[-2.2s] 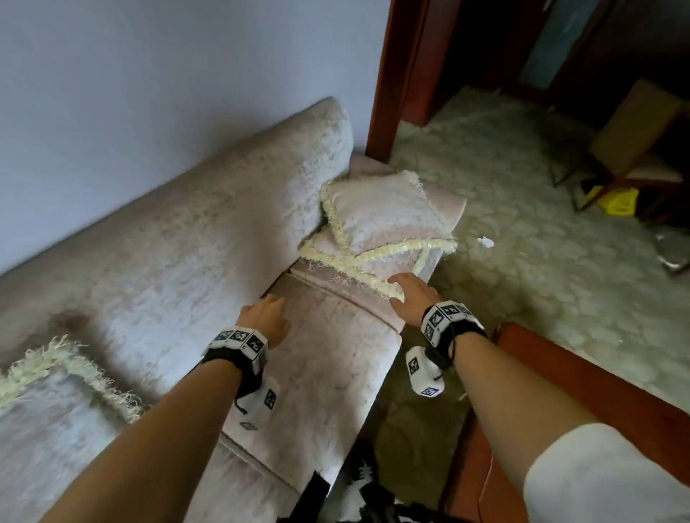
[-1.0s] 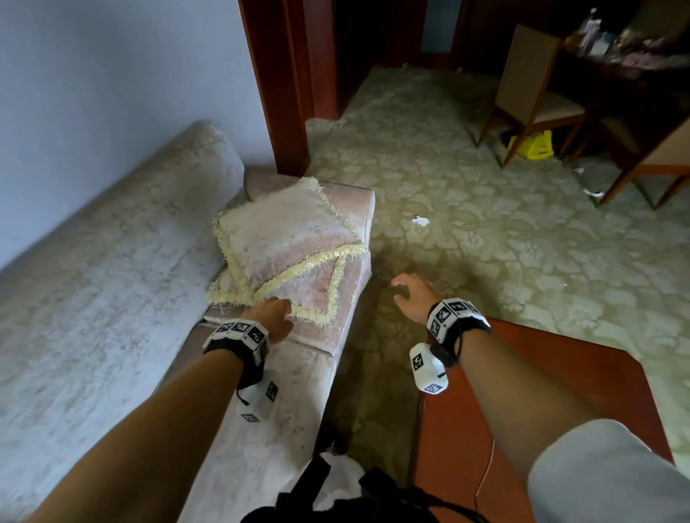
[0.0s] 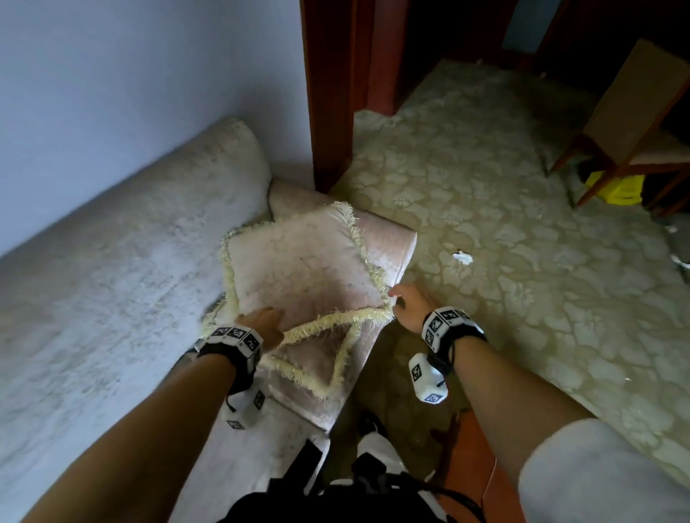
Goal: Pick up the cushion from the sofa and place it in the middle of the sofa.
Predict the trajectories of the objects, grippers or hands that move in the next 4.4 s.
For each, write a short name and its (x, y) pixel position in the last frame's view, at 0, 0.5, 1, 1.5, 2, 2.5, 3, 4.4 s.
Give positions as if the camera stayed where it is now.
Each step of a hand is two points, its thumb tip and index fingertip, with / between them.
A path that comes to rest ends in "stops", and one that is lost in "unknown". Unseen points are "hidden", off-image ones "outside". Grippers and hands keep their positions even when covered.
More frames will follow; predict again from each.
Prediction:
beige velvet cushion with yellow fringe: (302, 270) (302, 270) (301, 271) (303, 271) (299, 261) (288, 276) (291, 309) (182, 404)
left hand: (280, 329)/(282, 316) (277, 319)/(274, 293) (292, 339)/(289, 318) (283, 343)/(287, 336) (255, 290)/(259, 287) (222, 211)/(220, 212) (239, 262)/(239, 268) (136, 435)/(105, 455)
right hand: (397, 308)/(388, 299) (355, 268)/(348, 264) (343, 320)/(337, 308) (345, 316)/(341, 315) (331, 252)/(325, 252) (303, 187)/(308, 196) (297, 280)/(290, 250) (186, 362)/(176, 331)

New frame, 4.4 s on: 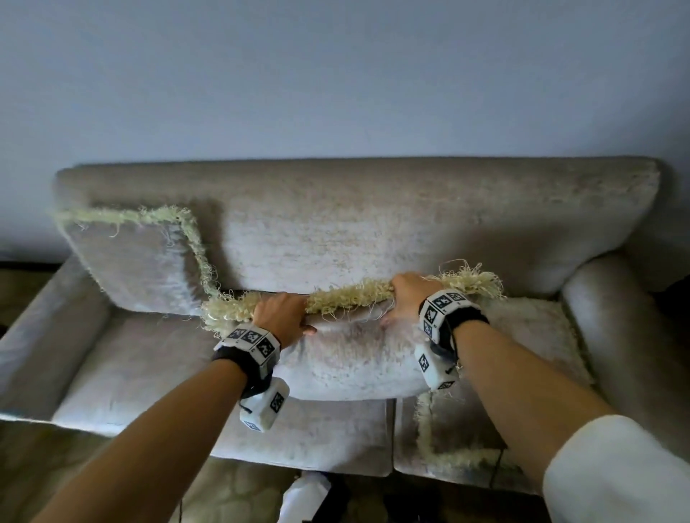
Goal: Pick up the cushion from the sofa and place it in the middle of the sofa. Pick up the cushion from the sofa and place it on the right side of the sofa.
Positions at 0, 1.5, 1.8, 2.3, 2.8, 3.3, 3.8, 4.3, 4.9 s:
beige velvet cushion with yellow fringe: (350, 340) (298, 251) (293, 246) (303, 252) (302, 253) (298, 261) stops
left hand: (319, 327)/(301, 317) (269, 251)/(270, 230) (270, 248)/(270, 230) (270, 268)/(277, 243) (284, 291)/(288, 275) (262, 284)/(257, 288) (311, 303)/(302, 305) (401, 324)/(393, 315) (451, 324)/(452, 296)
right hand: (378, 324)/(395, 298) (321, 249)/(334, 228) (289, 256)/(295, 232) (316, 263)/(322, 243) (296, 300)/(295, 275) (350, 288)/(363, 286) (414, 321)/(428, 316) (529, 377)/(556, 357) (600, 377)/(613, 354)

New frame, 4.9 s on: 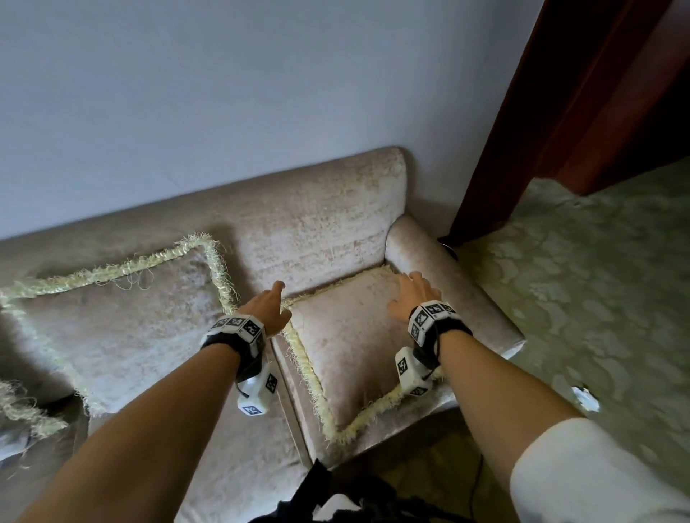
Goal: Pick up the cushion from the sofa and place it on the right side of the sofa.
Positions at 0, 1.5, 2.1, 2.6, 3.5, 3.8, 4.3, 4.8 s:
beige velvet cushion with yellow fringe: (356, 345) (356, 345) (356, 345) (366, 339) (377, 311) (366, 302) (356, 296) (348, 284)
left hand: (289, 310)/(283, 287) (326, 354)/(312, 331) (358, 407)/(347, 387) (361, 415)/(361, 402) (342, 310)/(342, 310) (331, 280)/(328, 288) (324, 281)/(320, 282) (299, 261)/(305, 265)
right hand: (395, 299)/(399, 280) (420, 303)/(413, 287) (414, 371)/(414, 365) (408, 385)/(407, 385) (402, 269)/(402, 279) (382, 257)/(391, 262) (368, 243)/(380, 249) (384, 219)/(376, 224)

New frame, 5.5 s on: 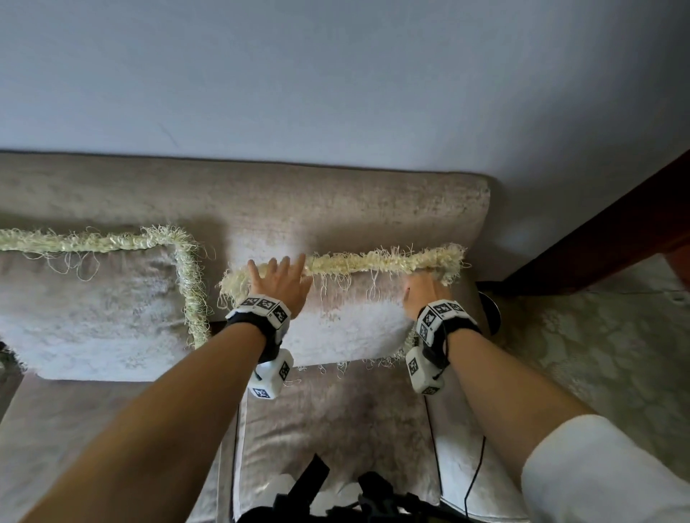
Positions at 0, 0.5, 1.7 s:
beige velvet cushion with yellow fringe: (345, 307) (333, 293) (336, 289)
left hand: (307, 279)/(302, 256) (309, 305)/(298, 275) (275, 328)/(261, 290)
right hand: (409, 293)/(410, 290) (350, 306)/(357, 279) (386, 318)/(399, 287)

